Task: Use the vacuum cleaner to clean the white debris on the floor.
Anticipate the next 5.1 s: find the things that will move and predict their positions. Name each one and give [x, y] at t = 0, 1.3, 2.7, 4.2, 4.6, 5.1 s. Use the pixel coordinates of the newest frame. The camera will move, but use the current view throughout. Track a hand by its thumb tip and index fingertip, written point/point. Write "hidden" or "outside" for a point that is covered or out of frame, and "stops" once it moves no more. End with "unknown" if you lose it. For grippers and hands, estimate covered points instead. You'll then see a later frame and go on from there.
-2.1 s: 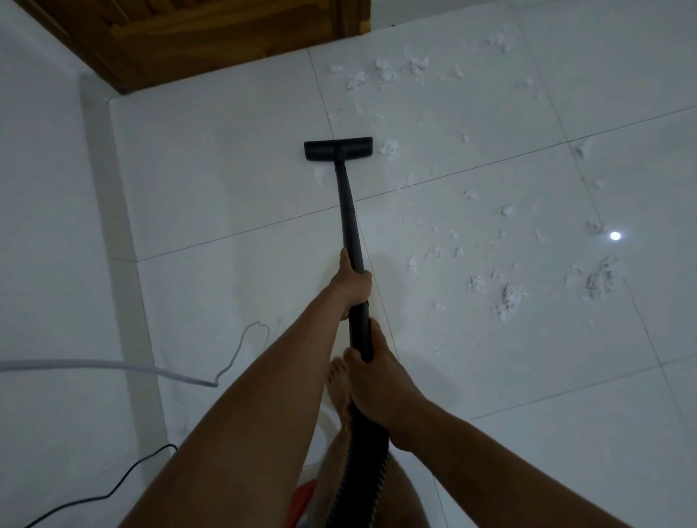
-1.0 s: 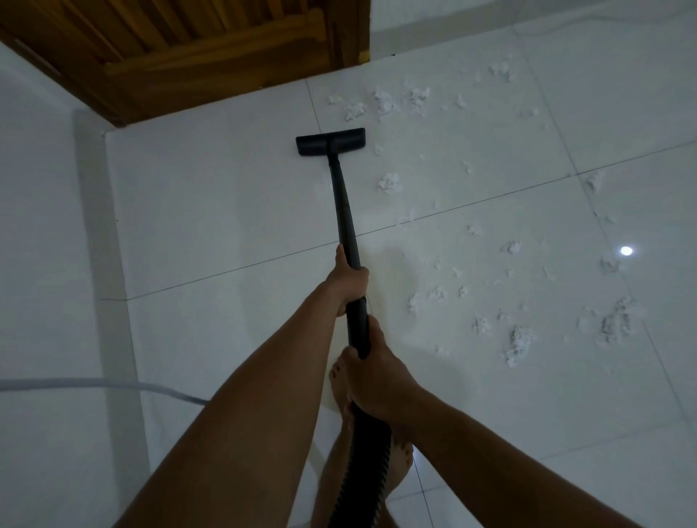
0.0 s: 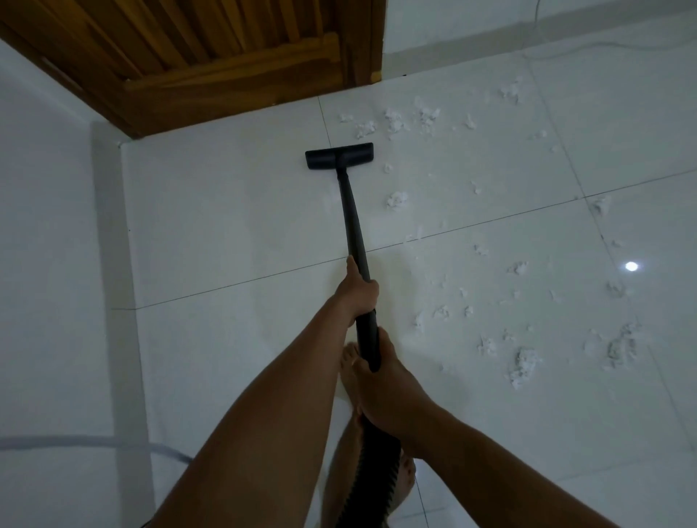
black vacuum wand with floor nozzle and hose: [357, 250] [367, 232] [355, 172] [337, 92] [338, 74] [333, 84]
left hand: [372, 283]/[348, 253] [384, 270]/[362, 243] [365, 208]/[345, 184] [356, 144]/[333, 129] [356, 122]/[332, 110] [352, 131]/[329, 119]
right hand: [356, 354]/[369, 320] [372, 330]/[384, 294] [358, 250]/[367, 223] [330, 141]/[341, 126] [336, 114]/[343, 106] [334, 135]/[343, 122]

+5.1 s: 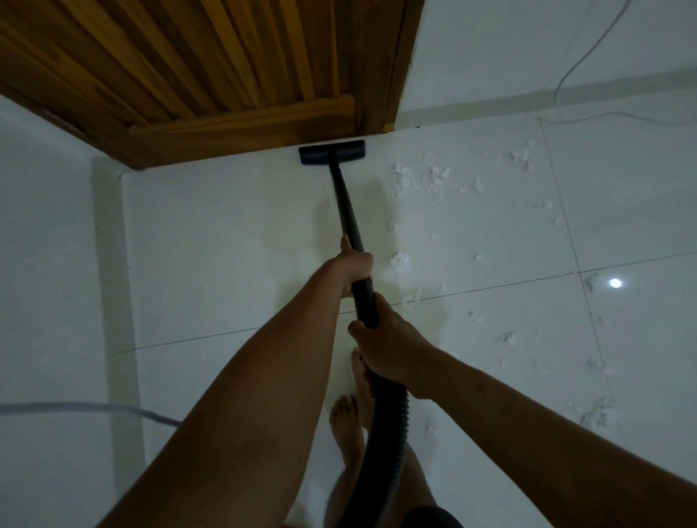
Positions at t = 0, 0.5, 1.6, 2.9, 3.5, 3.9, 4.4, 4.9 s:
black vacuum wand with floor nozzle and hose: [352, 231] [332, 234] [376, 253] [365, 370] outside outside outside outside
left hand: [366, 263]/[342, 236] [345, 266]/[323, 238] [386, 284]/[364, 253] [376, 392]/[354, 351] outside/[372, 512] outside outside outside
right hand: [352, 324]/[359, 289] [329, 324]/[340, 289] [375, 348]/[380, 313] [362, 499]/[371, 453] outside outside outside outside

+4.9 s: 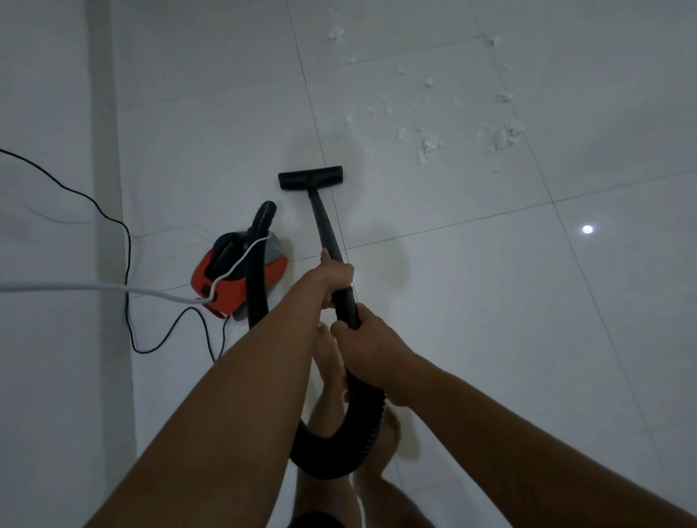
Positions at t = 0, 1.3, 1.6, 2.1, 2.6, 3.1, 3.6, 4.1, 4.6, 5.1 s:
black vacuum wand with floor nozzle and hose: [330, 243] [389, 342] [380, 357] [396, 383] [409, 384] [406, 369] [402, 354] [396, 307] [395, 294] [383, 265]
red and black vacuum canister: [237, 273] [251, 301] [255, 300] [255, 300] [255, 300] [255, 300] [255, 300] [259, 298] [261, 294] [260, 289]
left hand: [347, 276]/[322, 248] [398, 375]/[377, 336] [390, 382]/[366, 345] [403, 404]/[380, 367] [415, 402]/[390, 365] [413, 395]/[391, 359] [410, 379]/[387, 344] [404, 336]/[382, 305] [403, 323]/[380, 292] [392, 295]/[371, 266]
right hand: [339, 322]/[341, 307] [382, 475]/[396, 428] [374, 483]/[393, 444] [396, 513]/[413, 469] [417, 507]/[425, 463] [409, 493]/[417, 455] [403, 471]/[413, 433] [398, 409]/[407, 378] [395, 394]/[405, 362] [386, 357]/[396, 322]

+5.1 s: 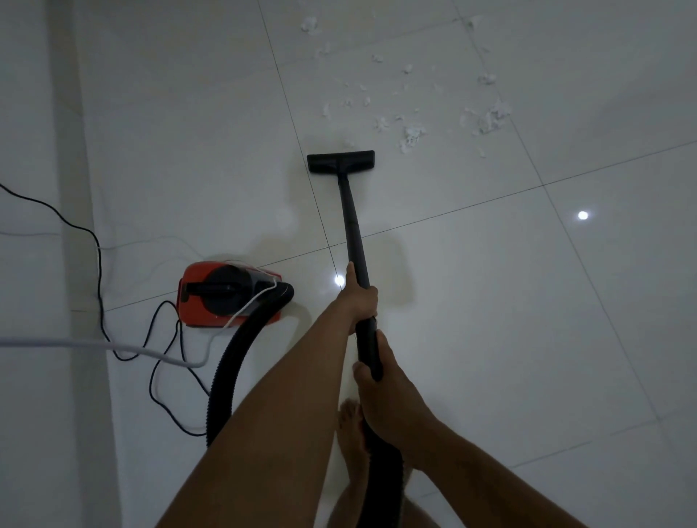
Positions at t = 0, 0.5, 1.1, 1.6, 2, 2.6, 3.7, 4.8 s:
black vacuum wand with floor nozzle and hose: [357, 259] [360, 212] [360, 168] [355, 129] [348, 107] [352, 102] [342, 46] [349, 27]
red and black vacuum canister: [229, 294] [234, 278] [246, 254] [247, 222] [245, 197] [247, 182] [222, 205] [208, 251]
left hand: [371, 292]/[348, 262] [373, 244]/[349, 221] [374, 204]/[350, 184] [370, 167]/[348, 149] [362, 142]/[341, 126] [366, 140]/[343, 125] [356, 85]/[334, 73] [365, 72]/[341, 62]
right hand: [361, 362]/[372, 322] [359, 297]/[374, 266] [367, 243]/[378, 220] [362, 196]/[372, 178] [354, 169]/[364, 154] [360, 160]/[366, 149] [347, 94]/[358, 80] [353, 63]/[364, 53]

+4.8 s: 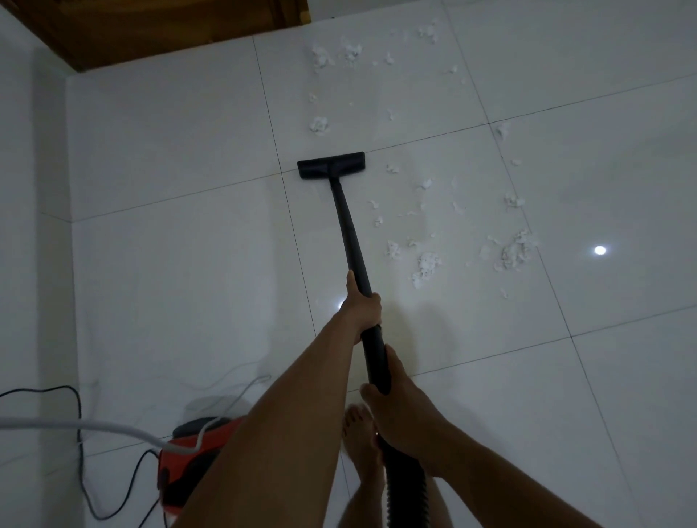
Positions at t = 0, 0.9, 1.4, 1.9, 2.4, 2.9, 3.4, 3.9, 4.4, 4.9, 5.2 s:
black vacuum wand with floor nozzle and hose: [357, 267] [340, 193] [316, 147] [304, 136] [315, 153] [313, 127] [310, 98] [307, 76] [305, 62] [303, 44] [303, 40]
left hand: [374, 298]/[347, 270] [356, 227]/[332, 205] [331, 183]/[311, 164] [319, 171]/[302, 152] [331, 189]/[311, 169] [329, 165]/[310, 147] [324, 134]/[306, 117] [321, 112]/[304, 98] [318, 97]/[302, 83] [316, 79]/[301, 67] [316, 75]/[301, 63]
right hand: [358, 387]/[372, 337] [341, 274]/[354, 248] [305, 216]/[330, 196] [293, 205]/[316, 187] [303, 221]/[320, 206] [300, 191]/[315, 179] [301, 155]/[319, 146] [300, 130]/[317, 122] [297, 113]/[314, 106] [295, 94]/[311, 88] [294, 91]/[311, 86]

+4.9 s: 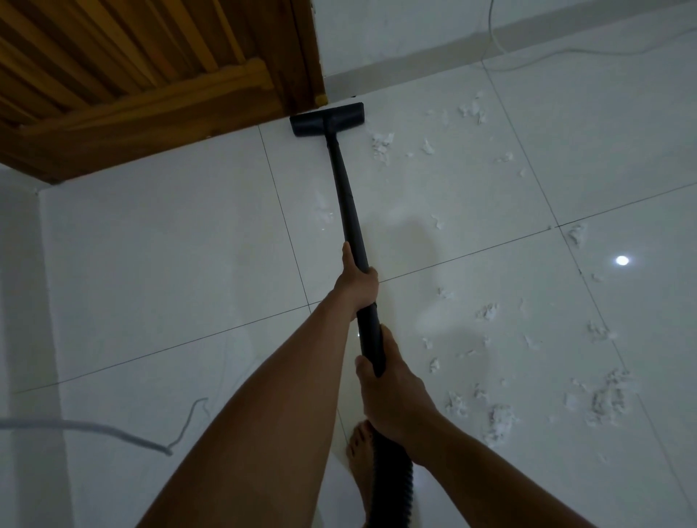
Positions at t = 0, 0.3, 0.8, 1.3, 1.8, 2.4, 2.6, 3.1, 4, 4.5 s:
black vacuum wand with floor nozzle and hose: [354, 235] [352, 224] [356, 254] [391, 380] [457, 501] [466, 462] [453, 415] [427, 334] [426, 303] [425, 323]
left hand: [370, 268]/[344, 241] [368, 257]/[342, 231] [371, 284]/[344, 254] [408, 404]/[373, 360] [462, 506]/[419, 445] [472, 478]/[431, 419] [461, 438]/[422, 387] [440, 366]/[405, 323] [435, 333]/[401, 294] [437, 355]/[404, 317]
right hand: [361, 353]/[377, 319] [355, 337]/[373, 305] [362, 378]/[377, 339] outside/[418, 496] outside outside outside [445, 507]/[452, 447] [445, 455]/[445, 403] [442, 478]/[451, 425]

